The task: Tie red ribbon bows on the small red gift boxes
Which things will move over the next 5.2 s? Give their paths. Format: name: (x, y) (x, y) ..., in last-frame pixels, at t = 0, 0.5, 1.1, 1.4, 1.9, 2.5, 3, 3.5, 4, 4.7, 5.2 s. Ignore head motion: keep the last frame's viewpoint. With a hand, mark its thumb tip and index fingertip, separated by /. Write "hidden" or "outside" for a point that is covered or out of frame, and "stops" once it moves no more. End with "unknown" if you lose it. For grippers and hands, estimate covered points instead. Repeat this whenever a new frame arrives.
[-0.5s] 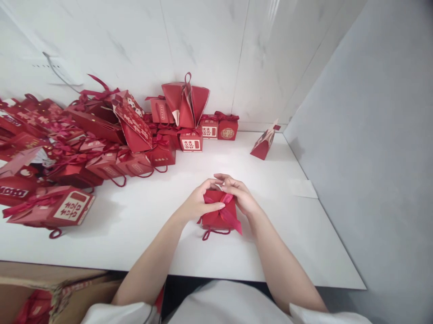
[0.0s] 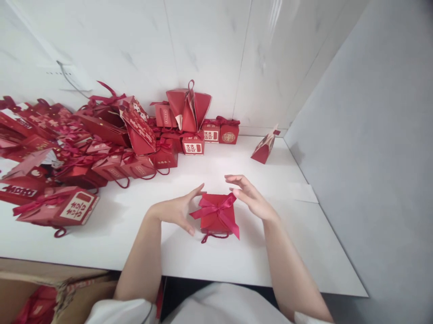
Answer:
small red gift box with ribbon bow and cord handles: (217, 214) (220, 190) (210, 178) (211, 178) (211, 178) (212, 178) (214, 182) (218, 181) stops
white paper tissue: (302, 192) (302, 192) (302, 192) (314, 192) hidden hidden hidden (311, 192) (323, 223) (320, 228) (315, 224)
left hand: (195, 235)/(206, 184) (209, 205)/(211, 175) (201, 177)/(202, 168) (203, 179)/(204, 170) (204, 179)/(204, 170) (204, 180)/(204, 170) (207, 184)/(208, 171) (211, 188)/(209, 172) stops
right hand: (237, 196)/(230, 182) (228, 211)/(226, 179) (273, 178)/(289, 173) (283, 189)/(300, 182) (277, 172)/(284, 165) (281, 175)/(286, 167) (296, 191)/(308, 176) (305, 201)/(299, 192) (311, 235)/(310, 223) (298, 195)/(293, 185) (307, 233)/(318, 217)

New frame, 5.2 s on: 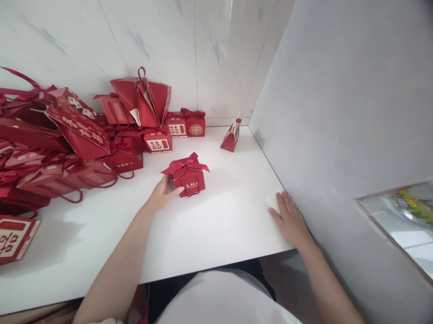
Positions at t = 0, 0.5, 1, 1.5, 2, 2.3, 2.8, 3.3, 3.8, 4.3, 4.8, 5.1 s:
white paper tissue: (275, 201) (268, 188) (270, 190) (272, 192) (274, 194) (274, 194) (274, 194) (276, 193) (278, 191) (280, 189) (280, 187) (273, 191)
left hand: (183, 188)/(179, 171) (183, 188)/(179, 171) (183, 189)/(178, 171) (183, 189)/(179, 171) (186, 189)/(180, 171) (173, 180)/(175, 169) stops
right hand: (270, 210)/(278, 194) (262, 196)/(270, 180) (252, 175)/(262, 165) (266, 202)/(272, 185) (249, 195)/(255, 178) (190, 184)/(195, 167) (196, 174)/(192, 165) (254, 174)/(261, 183) (267, 202)/(271, 192) (260, 197)/(267, 184) (258, 191)/(269, 182) (233, 180)/(243, 166)

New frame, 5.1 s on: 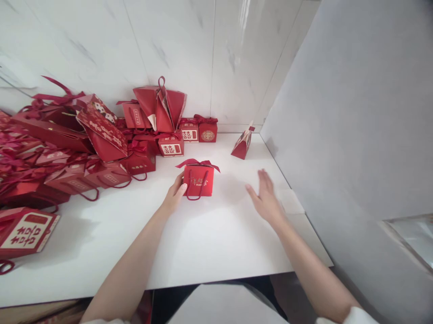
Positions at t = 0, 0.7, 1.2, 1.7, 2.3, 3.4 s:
small red gift box with ribbon bow and cord handles: (198, 179) (193, 187) (200, 186) (198, 180) (202, 172) (193, 172)
left hand: (186, 183)/(188, 171) (192, 200)/(187, 173) (195, 203)/(185, 172) (191, 191)/(189, 175) (187, 188)/(188, 172) (183, 181)/(189, 176)
right hand: (246, 188)/(256, 173) (203, 204)/(213, 170) (205, 200)/(212, 169) (210, 188)/(211, 171) (209, 189)/(206, 175) unknown

